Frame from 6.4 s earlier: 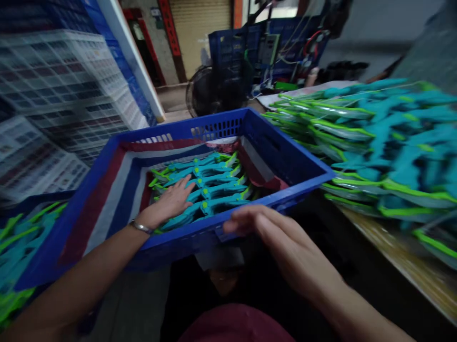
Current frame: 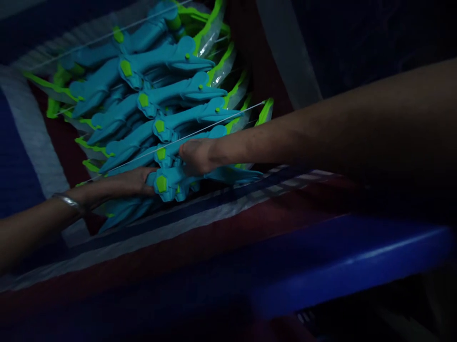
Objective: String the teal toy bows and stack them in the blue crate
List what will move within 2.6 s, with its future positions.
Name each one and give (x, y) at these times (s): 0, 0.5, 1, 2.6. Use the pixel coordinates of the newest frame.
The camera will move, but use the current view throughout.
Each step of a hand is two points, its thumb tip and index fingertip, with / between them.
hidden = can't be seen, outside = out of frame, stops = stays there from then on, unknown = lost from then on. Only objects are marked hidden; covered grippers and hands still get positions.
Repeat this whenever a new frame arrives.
teal and green toy bow: (163, 182) (167, 183) (175, 186) (187, 200)
left hand: (167, 190)/(175, 181) (164, 189)/(176, 179) (166, 191)/(174, 184) (166, 202)/(180, 181)

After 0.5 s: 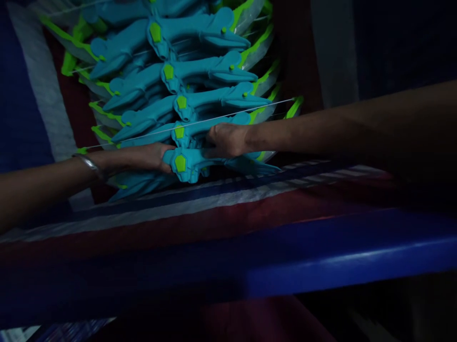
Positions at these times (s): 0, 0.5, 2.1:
teal and green toy bow: (181, 162) (188, 166) (197, 182)
left hand: (178, 167)/(189, 159) (179, 170)/(186, 164) (175, 182)/(192, 163)

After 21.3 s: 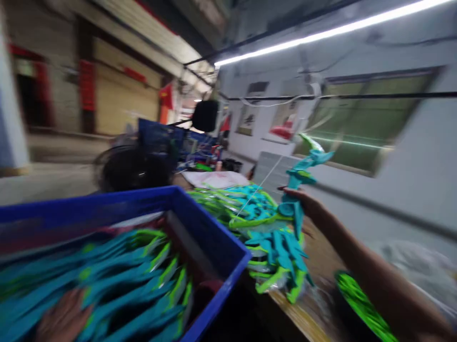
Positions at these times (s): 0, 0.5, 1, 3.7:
teal and green toy bow: (293, 190) (100, 258) (90, 271) (67, 281)
right hand: (288, 183)/(289, 189) (119, 252)/(126, 243) (104, 267)/(111, 258) (141, 259)/(145, 251)

